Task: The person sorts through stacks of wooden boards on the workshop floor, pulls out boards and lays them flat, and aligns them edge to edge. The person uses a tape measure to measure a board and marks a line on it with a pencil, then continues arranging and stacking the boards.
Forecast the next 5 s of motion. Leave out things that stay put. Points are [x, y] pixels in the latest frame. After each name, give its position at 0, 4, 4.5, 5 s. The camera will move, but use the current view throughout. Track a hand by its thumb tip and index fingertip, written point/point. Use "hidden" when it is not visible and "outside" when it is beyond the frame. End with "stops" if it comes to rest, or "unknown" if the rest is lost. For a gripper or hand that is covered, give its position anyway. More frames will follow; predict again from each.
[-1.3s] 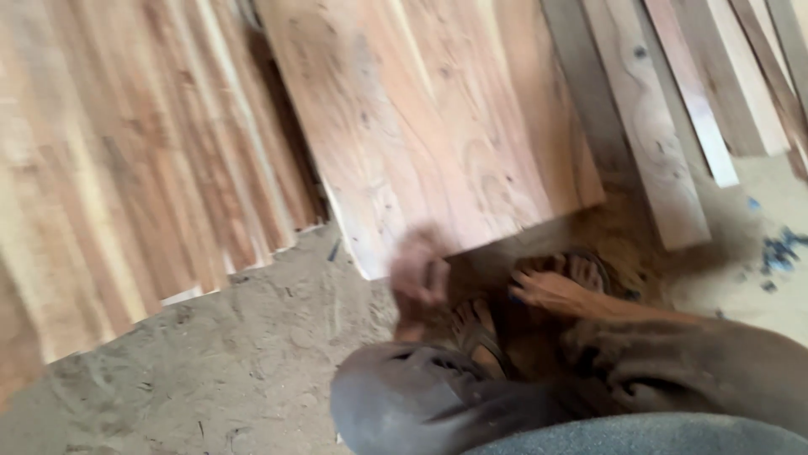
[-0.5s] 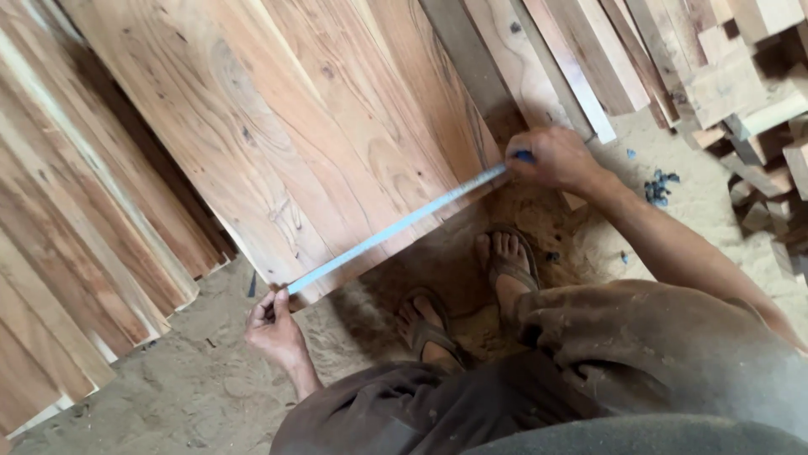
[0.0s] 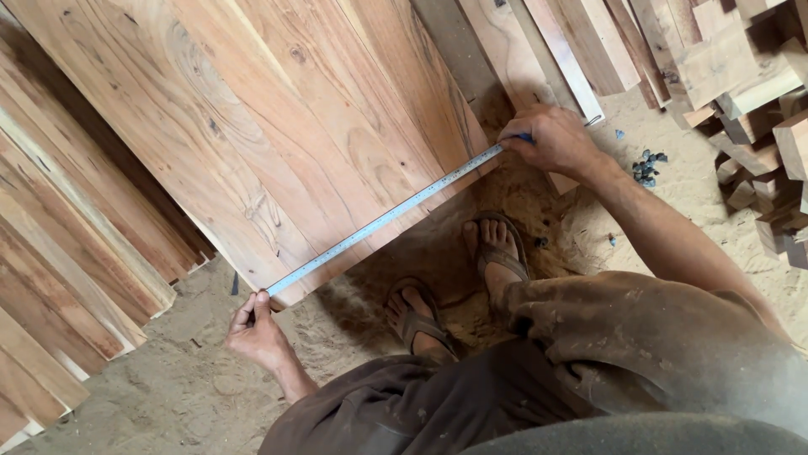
blue tape measure: [520, 139] [438, 260] stops
board with dark wavy grain: [429, 82] [429, 82] outside outside
left hand: [263, 294]/[254, 292] [268, 188]/[215, 195] unknown
right hand: [505, 145]/[505, 141] [763, 225]/[738, 232] [800, 58]/outside outside

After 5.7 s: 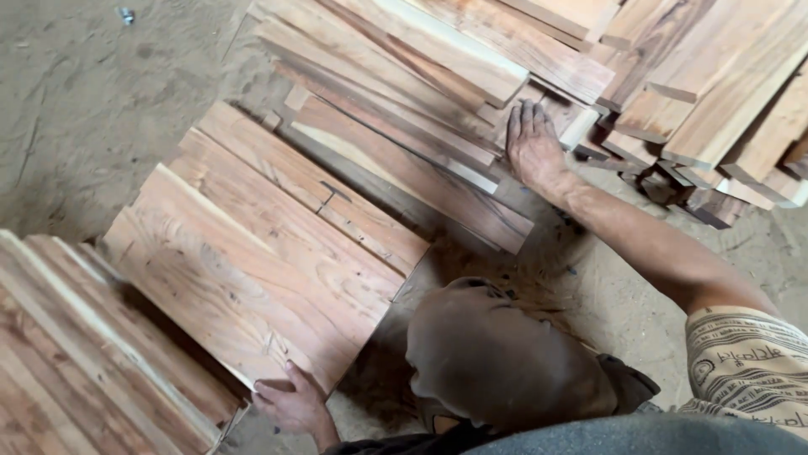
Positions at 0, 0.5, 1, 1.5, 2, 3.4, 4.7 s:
wide board with dark saw marks at one end: [385, 73] [389, 82] [368, 173] [365, 173] [357, 166] [315, 200] [337, 225]
left hand: [289, 363]/[253, 385] [293, 363]/[258, 383] [297, 359]/[262, 379] [293, 367]/[258, 389] [297, 367]/[263, 384] [299, 362]/[264, 382] [387, 333]/[354, 322]
right hand: [503, 154]/[518, 104] [523, 131]/[531, 118] [494, 201]/[498, 191] [475, 194]/[486, 190] [471, 194]/[477, 203] [407, 222]/[417, 218] [444, 337]/[441, 335]

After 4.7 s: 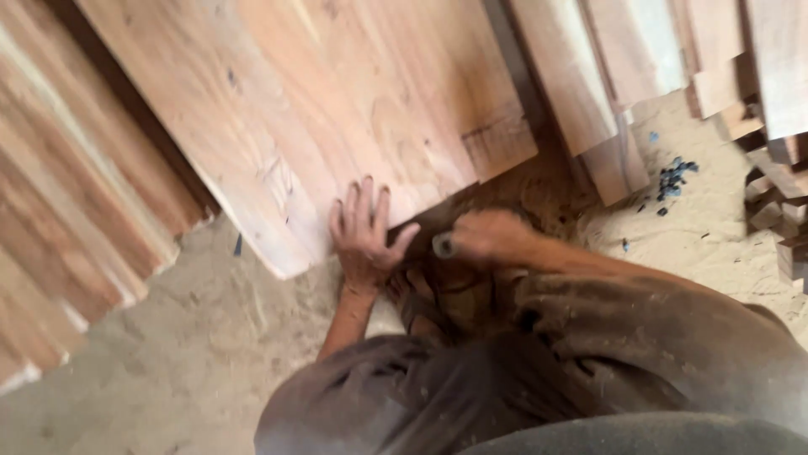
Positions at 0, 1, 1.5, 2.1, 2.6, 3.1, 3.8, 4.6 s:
blue tape measure: [446, 245] [466, 224] [467, 235] [429, 229] [561, 122] [556, 125] [544, 55] outside
left hand: [414, 218]/[380, 188] [426, 208]/[397, 181] [397, 244]/[350, 202] [417, 250]/[408, 237] [260, 261]/[238, 258] [262, 260]/[241, 259] [224, 205]/[206, 203] outside
right hand: [463, 244]/[460, 241] [456, 210]/[458, 221] [458, 228]/[452, 230] [418, 235]/[411, 223] [545, 132]/[543, 121] [536, 134]/[538, 124] [514, 49]/[511, 36] outside

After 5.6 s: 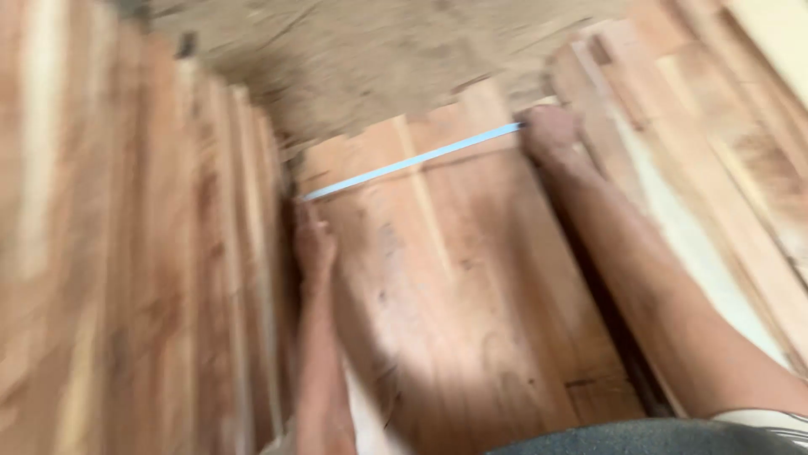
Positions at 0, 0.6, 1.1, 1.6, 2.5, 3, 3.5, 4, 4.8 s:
blue tape measure: [535, 130] [530, 132] [534, 132] [542, 328] [536, 249] [514, 160] [505, 136] [535, 128] [533, 124]
left hand: [320, 216]/[304, 191] [318, 213]/[297, 202] [313, 217]/[298, 201] [327, 228]/[287, 214] [375, 275]/[321, 259] [364, 227]/[302, 225] [298, 173]/[287, 169] [289, 180]/[285, 185] [289, 187]/[284, 183]
right hand: [527, 125]/[517, 122] [514, 134]/[516, 127] [524, 130]/[529, 125] [522, 305]/[522, 316] [535, 234]/[533, 227] [491, 150]/[495, 148] [488, 143]/[493, 142] [509, 127]/[518, 122] [517, 120]/[509, 116]

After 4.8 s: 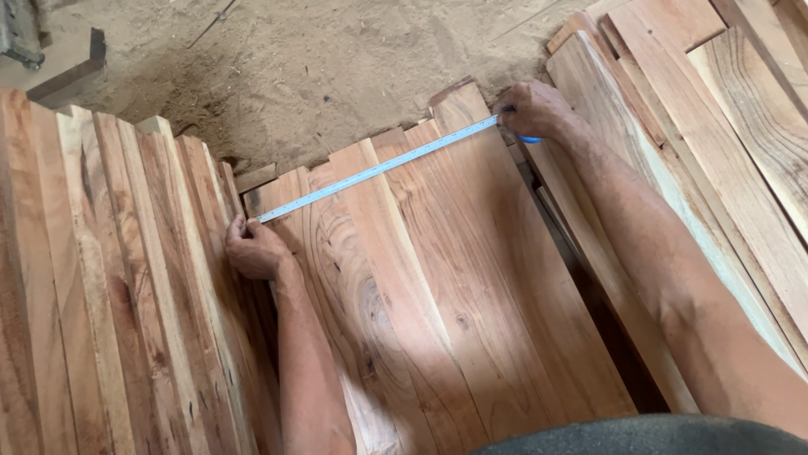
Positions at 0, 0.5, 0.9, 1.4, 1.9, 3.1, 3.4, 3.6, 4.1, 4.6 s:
blue tape measure: [529, 133] [533, 317] outside outside stops
left hand: [249, 223]/[242, 217] [230, 216]/[199, 221] [332, 252]/[284, 241] outside outside outside outside outside outside outside
right hand: [507, 118]/[497, 112] [497, 293]/[503, 303] outside outside outside outside outside outside outside outside

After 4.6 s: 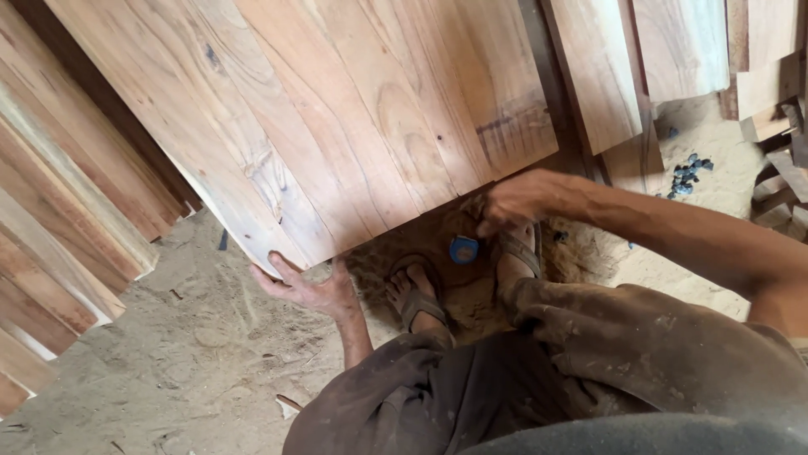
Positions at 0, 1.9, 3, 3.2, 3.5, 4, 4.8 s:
small black marking crayon: hidden hidden [300, 51] [359, 24] outside outside [281, 62]
left hand: [337, 247]/[270, 254] [459, 192]/[438, 131] [486, 188]/[479, 121] stops

